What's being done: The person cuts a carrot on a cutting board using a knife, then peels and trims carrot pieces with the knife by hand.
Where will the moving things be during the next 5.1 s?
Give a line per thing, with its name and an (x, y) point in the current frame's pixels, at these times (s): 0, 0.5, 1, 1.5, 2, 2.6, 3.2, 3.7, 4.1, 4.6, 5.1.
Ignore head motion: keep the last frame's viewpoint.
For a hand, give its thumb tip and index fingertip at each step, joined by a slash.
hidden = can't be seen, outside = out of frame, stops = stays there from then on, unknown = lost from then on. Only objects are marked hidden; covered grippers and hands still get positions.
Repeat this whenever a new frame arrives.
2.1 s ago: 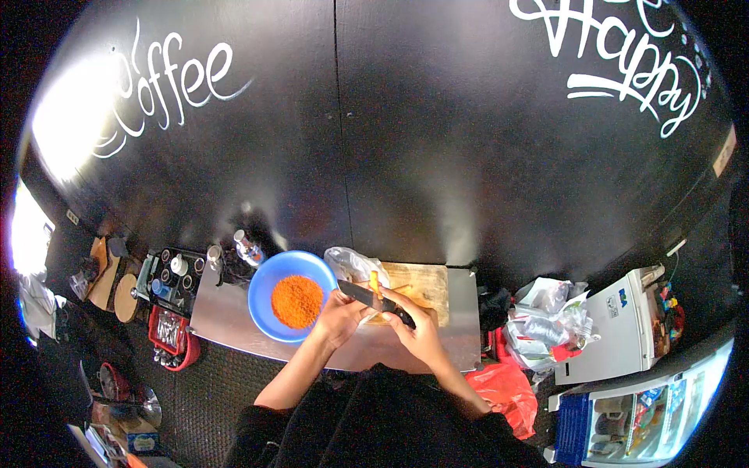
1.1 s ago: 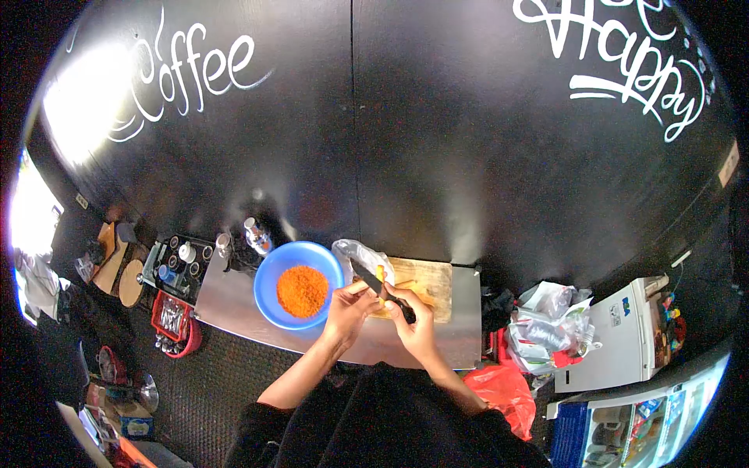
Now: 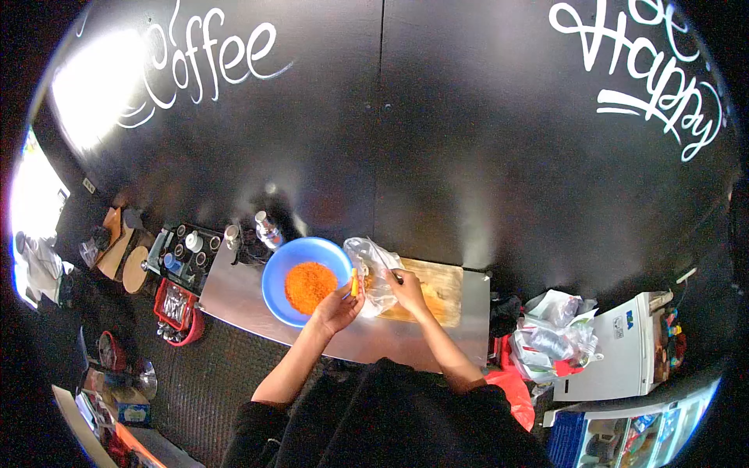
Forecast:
black-handled kitchen knife: (386, 263) (381, 250) (388, 261) (393, 294) (413, 297) (420, 288) (416, 290) (425, 292) (418, 298) (415, 298) (411, 274)
carrot piece: (355, 283) (362, 271) (374, 278) (392, 286) (409, 290) (414, 285) (412, 288) stops
left hand: (348, 280)/(356, 276) (352, 271)/(361, 267) (366, 278)/(376, 276) (388, 299)/(391, 298) (407, 303)/(409, 305) (407, 295)/(410, 298) (406, 289)/(413, 281) (408, 287)/(414, 279) (410, 294)/(414, 282) (409, 295)/(415, 286) (408, 284)/(413, 275)
right hand: (385, 272)/(387, 274) (381, 267)/(386, 267) (388, 273)/(393, 258) (403, 309)/(406, 283) (423, 312)/(423, 291) (426, 302)/(430, 281) (426, 303)/(426, 284) (437, 299)/(424, 292) (425, 309)/(425, 289) (423, 314)/(424, 292) (417, 300)/(415, 287)

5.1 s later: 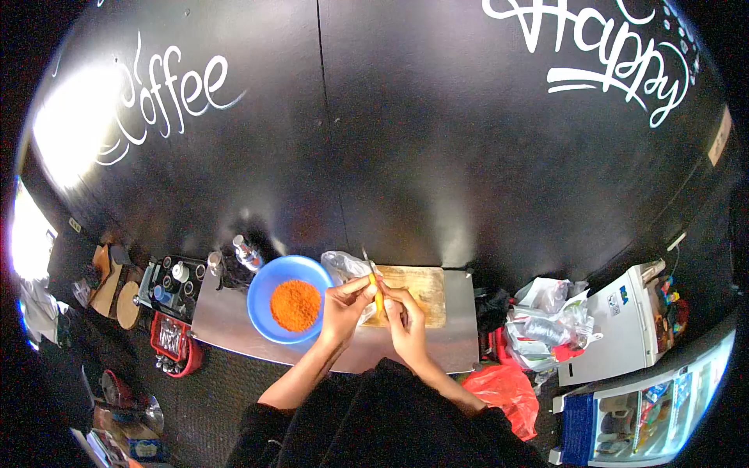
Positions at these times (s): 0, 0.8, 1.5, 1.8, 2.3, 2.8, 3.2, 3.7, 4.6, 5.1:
black-handled kitchen knife: (378, 278) (372, 295) (360, 286) (351, 286) (359, 285) (354, 266) (348, 317) (379, 324) (433, 320) (414, 312)
carrot piece: (377, 294) (370, 294) (349, 300) (332, 309) (333, 312) (339, 311) (351, 318) (381, 320) (432, 322) (416, 312)
left hand: (376, 289)/(380, 279) (365, 297)/(370, 287) (342, 297)/(345, 288) (330, 307)/(335, 302) (325, 308)/(333, 302) (331, 309)/(340, 302) (342, 316)/(348, 305) (376, 326)/(377, 313) (426, 322)/(428, 308) (412, 318)/(415, 316)
right hand: (386, 303)/(383, 291) (379, 310)/(376, 290) (358, 287)/(354, 271) (354, 288)/(350, 285) (358, 288)/(365, 286) (358, 281)/(356, 258) (364, 326)/(355, 296) (391, 333)/(389, 302) (441, 330)/(440, 307) (426, 325)/(424, 302)

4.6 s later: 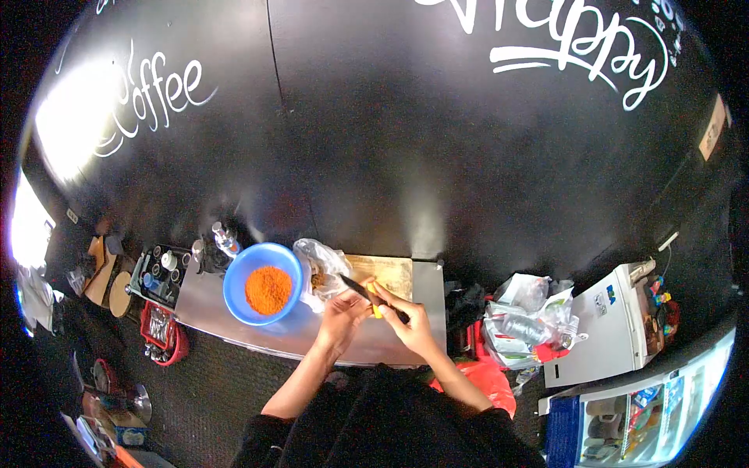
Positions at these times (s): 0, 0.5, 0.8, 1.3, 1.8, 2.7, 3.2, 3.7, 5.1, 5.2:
black-handled kitchen knife: (373, 298) (353, 288) (344, 281) (324, 270) (314, 252) (315, 258) (309, 243) (314, 286) (325, 316) (325, 315)
carrot piece: (374, 301) (359, 290) (350, 287) (330, 277) (309, 266) (289, 273) (296, 277) (309, 279) (337, 313) (337, 313)
left hand: (367, 300)/(371, 287) (355, 296)/(358, 294) (345, 292)/(346, 295) (327, 280)/(328, 281) (305, 262)/(310, 253) (280, 270)/(288, 267) (290, 276)/(296, 267) (306, 284)/(308, 267) (330, 310)/(337, 299) (330, 308)/(338, 302)
right hand: (382, 309)/(380, 285) (366, 302)/(362, 279) (352, 296)/(352, 273) (333, 282)/(333, 265) (321, 256)/(317, 271) (311, 260)/(316, 268) (309, 252)/(319, 240) (328, 299)/(324, 279) (344, 329)/(341, 289) (343, 328)/(341, 287)

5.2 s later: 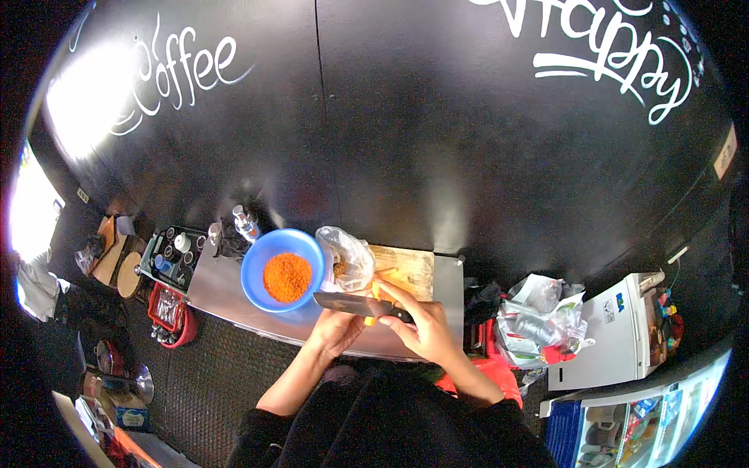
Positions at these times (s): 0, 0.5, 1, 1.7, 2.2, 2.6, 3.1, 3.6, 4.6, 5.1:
black-handled kitchen knife: (365, 307) (366, 302) (378, 293) (374, 302) (378, 291) (374, 297) (373, 291) (370, 264) (344, 240) (313, 238)
carrot piece: (372, 304) (377, 302) (384, 305) (377, 304) (381, 303) (374, 302) (379, 306) (359, 292) (313, 254) (313, 247)
left hand: (365, 299)/(373, 294) (366, 292)/(377, 284) (379, 299)/(384, 286) (365, 289)/(377, 286) (372, 295)/(380, 286) (373, 295)/(376, 279) (378, 297)/(380, 284) (353, 279)/(365, 282) (307, 250)/(315, 246) (307, 243)/(317, 234)
right hand: (383, 320)/(385, 279) (383, 319)/(388, 290) (390, 311)/(394, 294) (386, 317)/(393, 288) (386, 308)/(393, 294) (386, 310)/(393, 279) (385, 308)/(392, 282) (380, 279)/(374, 281) (345, 256)/(353, 258) (319, 250)/(323, 222)

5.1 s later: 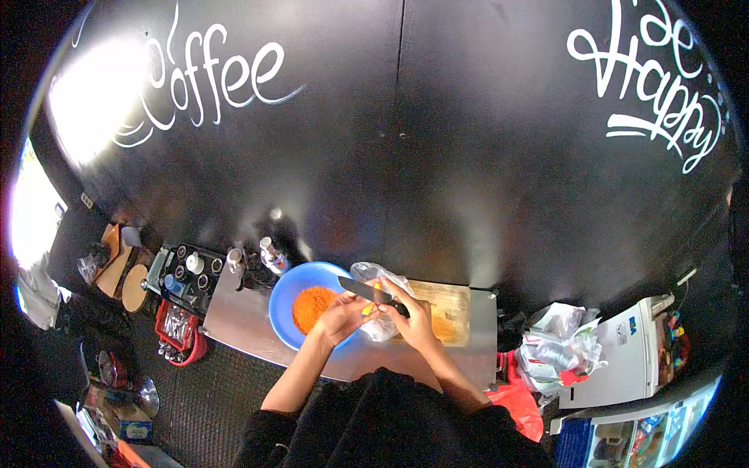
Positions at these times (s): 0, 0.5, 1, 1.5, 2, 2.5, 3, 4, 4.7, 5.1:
black-handled kitchen knife: (374, 295) (379, 287) (397, 277) (398, 300) (415, 274) (428, 272) (411, 289) (388, 308) (396, 305) (396, 305)
carrot piece: (371, 302) (379, 299) (382, 294) (369, 290) (369, 283) (391, 296) (394, 292) (381, 282) (396, 280) (400, 283)
left hand: (366, 298)/(374, 286) (375, 294)/(380, 284) (381, 289)/(389, 278) (363, 288)/(370, 275) (358, 288)/(358, 277) (379, 296)/(378, 293) (388, 298)/(398, 281) (382, 290)/(379, 274) (391, 293)/(398, 276) (395, 294)/(403, 281)
right hand: (382, 308)/(387, 279) (387, 299)/(389, 274) (406, 283)/(391, 289) (390, 300)/(388, 299) (404, 286)/(407, 284) (406, 291)/(403, 290) (416, 304)/(423, 275) (405, 326)/(402, 304) (405, 320)/(409, 299) (406, 321)/(413, 302)

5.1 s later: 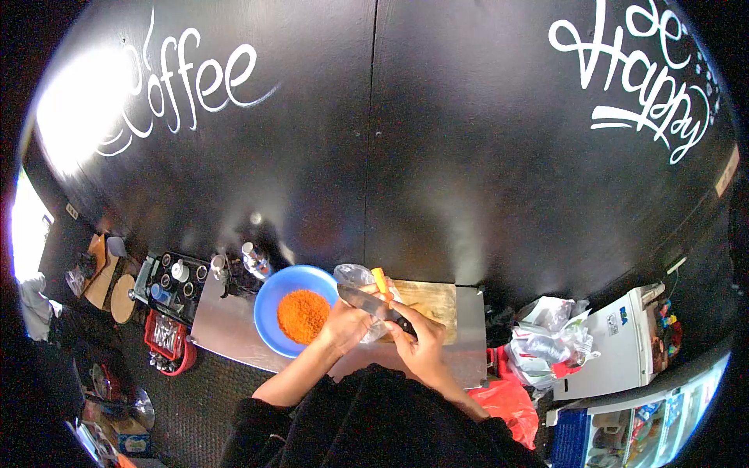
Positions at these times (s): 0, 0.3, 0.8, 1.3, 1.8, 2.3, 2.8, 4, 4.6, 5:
black-handled kitchen knife: (378, 308) (373, 314) (367, 316) (370, 310) (364, 311) (360, 307) (363, 309) (370, 292) (371, 284) (368, 289)
carrot piece: (382, 285) (377, 289) (372, 290) (371, 286) (368, 285) (364, 283) (369, 286) (347, 281) (352, 294) (349, 293)
left hand: (376, 297)/(385, 283) (368, 296)/(383, 288) (365, 297)/(379, 291) (361, 290)/(378, 284) (358, 288)/(373, 287) (357, 291)/(373, 286) (358, 293)/(374, 289) (340, 283)/(346, 280) (344, 297)/(354, 290) (342, 297)/(352, 284)
right hand: (389, 324)/(395, 305) (387, 327)/(393, 300) (379, 332)/(380, 308) (383, 324)/(383, 296) (380, 322)/(378, 300) (372, 320)/(370, 298) (378, 321)/(380, 292) (379, 302)/(381, 295) (378, 298)/(386, 297) (377, 298)/(385, 270)

